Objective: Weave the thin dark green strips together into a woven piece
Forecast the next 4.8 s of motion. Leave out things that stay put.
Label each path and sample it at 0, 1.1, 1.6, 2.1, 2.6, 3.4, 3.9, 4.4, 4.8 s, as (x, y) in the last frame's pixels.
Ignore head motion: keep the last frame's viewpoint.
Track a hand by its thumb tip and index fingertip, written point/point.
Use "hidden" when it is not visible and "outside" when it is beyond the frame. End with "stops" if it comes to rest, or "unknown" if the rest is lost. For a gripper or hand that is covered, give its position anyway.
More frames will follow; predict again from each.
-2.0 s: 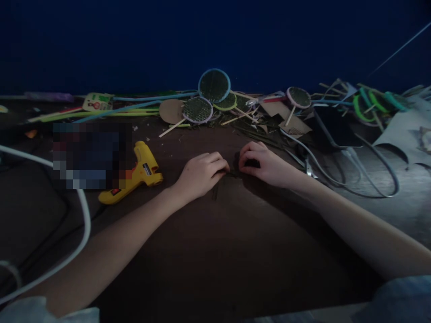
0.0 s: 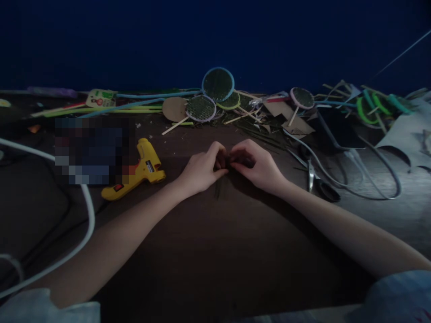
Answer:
left hand: (224, 172)/(223, 158) (224, 172)/(227, 162) (224, 171)/(227, 161) (224, 172)/(226, 157) (222, 172)/(226, 159) (223, 172)/(227, 159) (220, 170)/(225, 157) (218, 160)/(221, 158) (221, 168)/(223, 166)
right hand: (234, 164)/(231, 156) (238, 163)/(244, 166) (235, 155)/(237, 160) (233, 156)/(237, 158) (229, 166)/(235, 160) (234, 167)/(234, 161) (243, 160)/(240, 159) (231, 170)/(233, 168) (232, 169)/(231, 168)

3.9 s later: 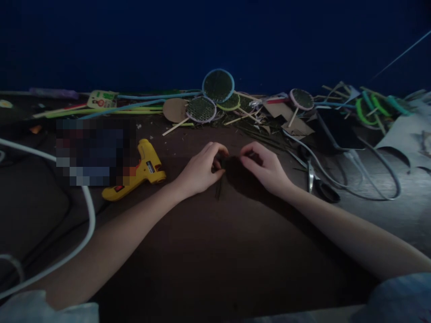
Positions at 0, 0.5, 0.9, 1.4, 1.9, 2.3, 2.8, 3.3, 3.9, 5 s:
left hand: (220, 171)/(225, 158) (218, 160)/(221, 159) (221, 169)/(223, 167) (223, 175)/(224, 170) (222, 174)/(225, 168) stops
right hand: (243, 161)/(240, 160) (232, 171)/(233, 169) (232, 170)/(232, 169) (229, 176)/(230, 171) (232, 172)/(231, 167) (234, 171)/(232, 167) (230, 179)/(229, 166) (229, 179)/(229, 167) (228, 178)/(226, 165) (229, 174)/(231, 170)

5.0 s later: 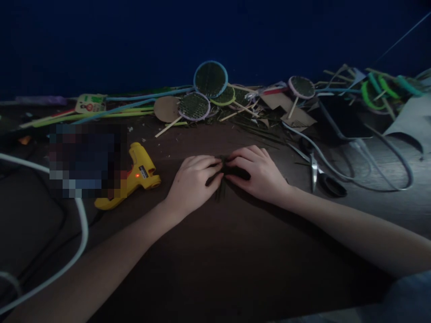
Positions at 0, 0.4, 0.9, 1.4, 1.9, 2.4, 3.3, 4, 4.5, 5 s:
right hand: (227, 175)/(229, 170) (233, 167)/(232, 169) (232, 169)/(230, 169) (235, 170)/(228, 174) stops

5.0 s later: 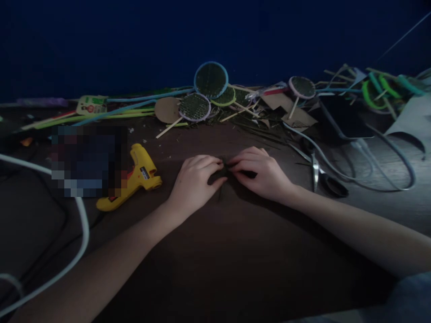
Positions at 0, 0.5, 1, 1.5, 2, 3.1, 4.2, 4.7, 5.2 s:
left hand: (224, 177)/(223, 170) (223, 177)/(223, 170) (216, 171)/(222, 168) (215, 172)/(221, 167) (215, 172)/(220, 168) (220, 176)/(220, 167) stops
right hand: (237, 171)/(232, 176) (236, 171)/(231, 175) (233, 170)/(231, 167) (232, 169)/(231, 169) (232, 170)/(231, 170) (234, 171)/(229, 175) (234, 168)/(230, 173) (235, 170)/(232, 173) (237, 172)/(231, 177)

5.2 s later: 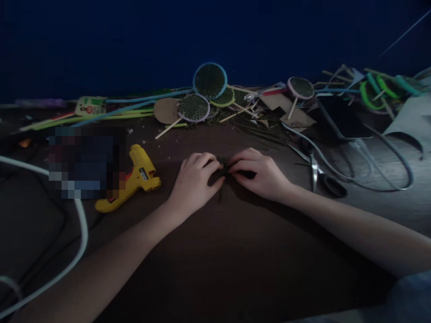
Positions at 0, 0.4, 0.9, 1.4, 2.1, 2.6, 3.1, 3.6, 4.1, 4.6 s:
left hand: (220, 176)/(221, 170) (216, 172)/(221, 170) (216, 171)/(221, 169) (215, 171)/(219, 168) (215, 171)/(219, 168) (216, 172)/(219, 168) (219, 173)/(224, 169) (219, 177)/(221, 180) (217, 173)/(220, 176) (223, 180)/(227, 178)
right hand: (236, 172)/(231, 178) (232, 172)/(232, 173) (233, 171)/(234, 174) (234, 170)/(234, 174) (234, 170)/(235, 175) (234, 170)/(223, 171) (236, 171)/(226, 175) (236, 171)/(226, 174) (238, 168)/(228, 171) (240, 171)/(231, 176)

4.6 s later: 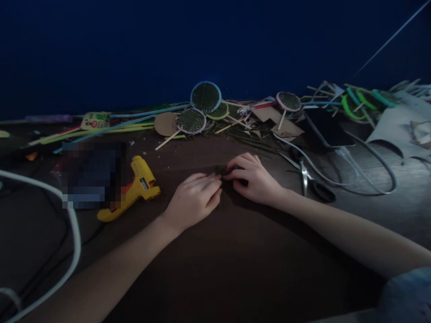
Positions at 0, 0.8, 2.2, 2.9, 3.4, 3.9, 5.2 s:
thin dark green strip: hidden hidden (253, 136) (233, 144) (219, 153) (221, 160) (219, 156)
left hand: (219, 188)/(223, 186) (224, 195)/(225, 185) (223, 194)/(223, 185) stops
right hand: (235, 179)/(227, 184) (255, 148)/(257, 142) (253, 142)/(255, 138) (245, 155)/(234, 149) (225, 155)/(217, 155) (224, 161)/(221, 163) (225, 159)/(221, 158)

